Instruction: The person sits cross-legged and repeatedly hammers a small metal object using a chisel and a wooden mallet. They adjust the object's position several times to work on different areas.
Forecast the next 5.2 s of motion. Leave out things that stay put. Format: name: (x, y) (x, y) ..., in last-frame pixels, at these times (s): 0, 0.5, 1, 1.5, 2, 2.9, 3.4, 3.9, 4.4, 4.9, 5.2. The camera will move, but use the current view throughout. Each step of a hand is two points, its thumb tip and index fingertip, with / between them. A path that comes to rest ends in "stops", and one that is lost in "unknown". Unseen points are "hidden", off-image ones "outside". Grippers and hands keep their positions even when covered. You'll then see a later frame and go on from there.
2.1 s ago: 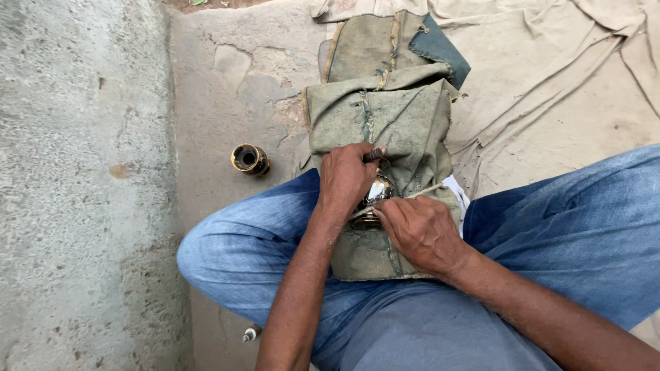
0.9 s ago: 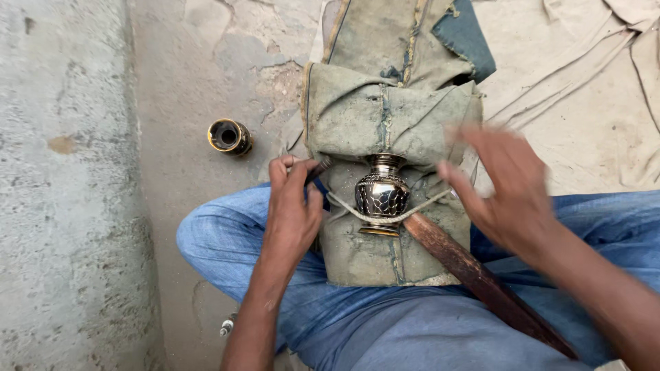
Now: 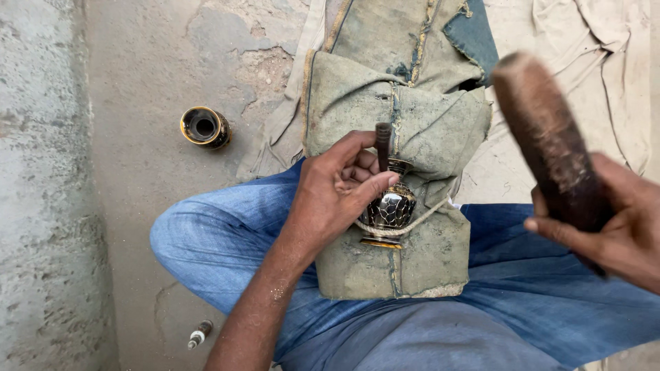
dark metal chisel: (383, 148) (401, 157) (404, 156) (406, 153) (410, 151) (397, 135) (400, 136) (396, 138) (376, 172) (375, 173) (376, 179)
wooden mallet stick: (552, 155) (538, 134) (543, 133) (546, 141) (578, 96) (534, 100) (535, 92) (546, 105) outside (503, 111) (506, 127)
left hand: (393, 181)/(388, 146) (402, 191)/(397, 145) (401, 189)/(399, 143) (402, 188)/(402, 144) (403, 186)/(405, 142) (398, 174)/(395, 130) (400, 174)/(399, 125) (401, 175)/(403, 126) (390, 200)/(374, 166) (391, 199)/(372, 163) (391, 200)/(374, 168)
right hand: (534, 227)/(541, 181) (558, 178)/(541, 112) (535, 165)/(518, 98) (554, 172)/(542, 106) (575, 168)/(569, 114) (576, 140)/(549, 70) (565, 122)/(553, 75) (535, 121)/(545, 83) (610, 134)/(642, 113) (555, 128)/(517, 78) (544, 134)/(508, 79)

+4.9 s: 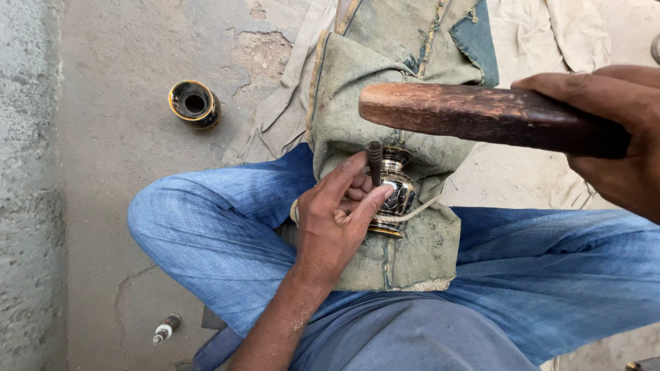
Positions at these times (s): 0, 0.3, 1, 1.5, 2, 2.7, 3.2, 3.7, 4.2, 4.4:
dark metal chisel: (375, 165) (376, 171) (374, 167) (374, 168) (400, 151) (411, 165) (391, 153) (398, 152) stops
wooden mallet stick: (495, 117) (497, 132) (485, 128) (489, 100) (619, 114) (522, 157) (512, 120) (523, 106) (585, 77) (547, 89)
left hand: (389, 193)/(373, 155) (390, 193)/(375, 161) (387, 192)/(372, 160) (387, 195)/(374, 160) (403, 187)/(396, 143) (407, 196)/(407, 151) (401, 184)/(389, 146) (399, 189)/(392, 146) stops
right hand: (548, 132)/(518, 82) (538, 137)/(511, 82) (540, 147)/(508, 91) (535, 157)/(509, 102) (561, 156)/(556, 99) (554, 196)/(572, 195) (550, 166)/(530, 101) (566, 163)/(543, 100) (551, 165)/(556, 119) (553, 165)/(553, 111)

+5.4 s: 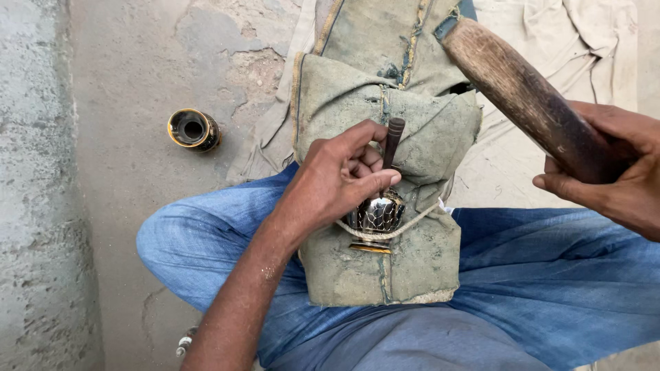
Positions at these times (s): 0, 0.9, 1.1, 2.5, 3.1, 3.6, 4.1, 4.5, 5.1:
dark metal chisel: (392, 143) (415, 154) (417, 153) (414, 149) stops
wooden mallet stick: (531, 105) (541, 123) (549, 119) (534, 140) (543, 124) (540, 143) (556, 103) (545, 130) (534, 143)
left hand: (396, 181)/(390, 148) (406, 191)/(414, 147) stops
right hand: (544, 178)/(540, 120) (555, 190)/(544, 132) (555, 194)/(543, 137) (559, 186)/(548, 124) (555, 184)/(548, 118) (563, 185)/(562, 123) (559, 186)/(550, 123) (557, 187)/(546, 126) (558, 184)/(552, 123)

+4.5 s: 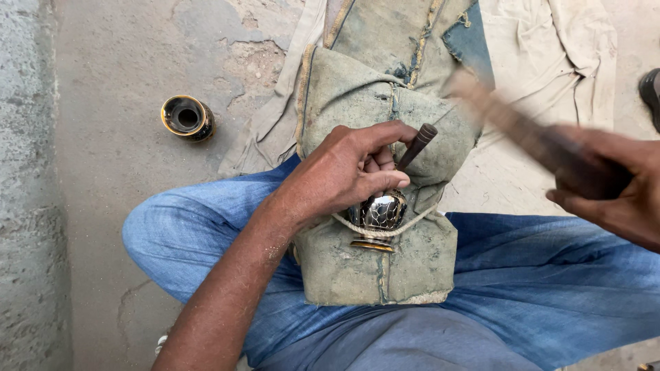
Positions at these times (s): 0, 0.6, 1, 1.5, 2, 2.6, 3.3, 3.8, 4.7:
dark metal chisel: (416, 147) (417, 148) (414, 147) (395, 140) (404, 146) (411, 155) stops
wooden mallet stick: (538, 139) (527, 151) (529, 143) (598, 83) (532, 134) (548, 109) (546, 133) (539, 151) (591, 95)
left hand: (407, 187)/(418, 143) (404, 188)/(416, 145) (405, 186)/(412, 143) (392, 177)/(394, 134) (401, 184)/(403, 143) (402, 192)/(407, 146) (405, 194)/(412, 150) (406, 193)/(414, 148) (405, 191)/(407, 150)
right hand: (546, 194)/(539, 135) (547, 191)/(545, 133) (553, 182)/(556, 125) (565, 164)/(565, 117) (541, 168)/(547, 109) (553, 188)/(555, 124) (555, 199)/(546, 135) (556, 194)/(553, 142) (559, 175)/(573, 153)

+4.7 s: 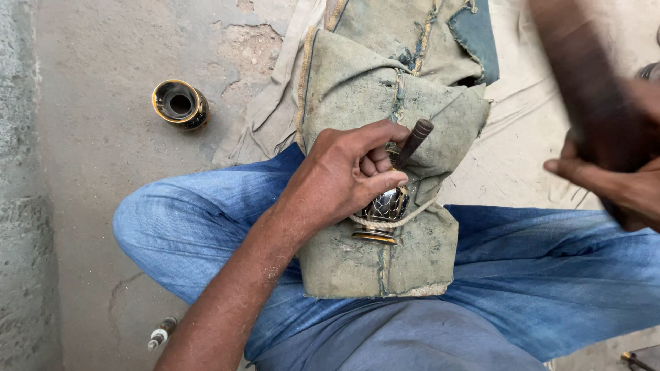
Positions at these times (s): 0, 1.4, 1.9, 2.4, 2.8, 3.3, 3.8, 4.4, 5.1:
dark metal chisel: (412, 144) (409, 140) (410, 141) (411, 139) (416, 139) (413, 140) (415, 141) (394, 156) (403, 165)
wooden mallet stick: (588, 88) (548, 109) (543, 98) (559, 87) (525, 126) (537, 118) (548, 125) (629, 137) (524, 135)
left hand: (403, 181)/(406, 139) (403, 177)/(405, 132) (402, 178)/(407, 131) (404, 177)/(406, 129) (404, 176)/(410, 133) (405, 178)/(409, 130) (406, 177)/(411, 133) (399, 191)/(391, 153) (399, 196)/(394, 155)
right hand: (554, 167)/(568, 145) (564, 169)/(551, 120) (555, 162)/(553, 109) (561, 166)/(565, 118) (562, 175)/(549, 116) (555, 158)/(576, 127) (567, 152)/(590, 116) (546, 178)/(562, 151) (602, 180)/(587, 117)

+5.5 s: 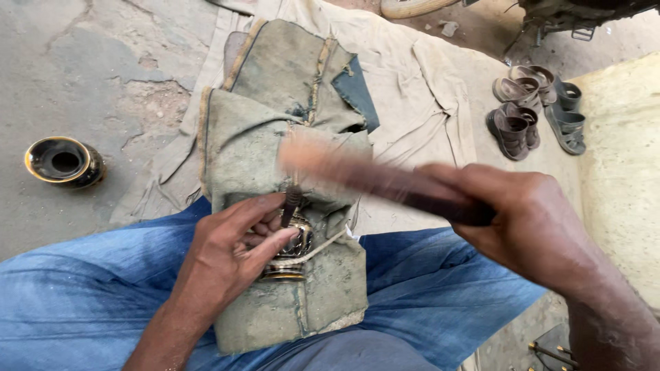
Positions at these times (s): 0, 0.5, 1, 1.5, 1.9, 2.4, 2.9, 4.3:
dark metal chisel: (291, 206) (213, 236) (169, 237) (300, 210) (318, 217) (320, 222) (320, 222) (270, 199)
wooden mallet stick: (387, 182) (454, 178) (433, 250) (444, 208) (427, 209) (437, 217) (397, 240) (435, 190)
left hand: (291, 238)/(283, 200) (232, 255)/(217, 226) (189, 258)/(169, 232) (301, 243)/(297, 197) (304, 246)/(316, 204) (308, 250)/(320, 211) (308, 251)/(319, 215) (282, 232)/(271, 196)
right hand: (448, 216)/(427, 171) (407, 256)/(429, 225) (345, 276)/(364, 259) (395, 261)/(405, 239) (405, 268)/(411, 236) (410, 274)/(414, 250) (412, 288)/(418, 261) (413, 247)/(421, 224)

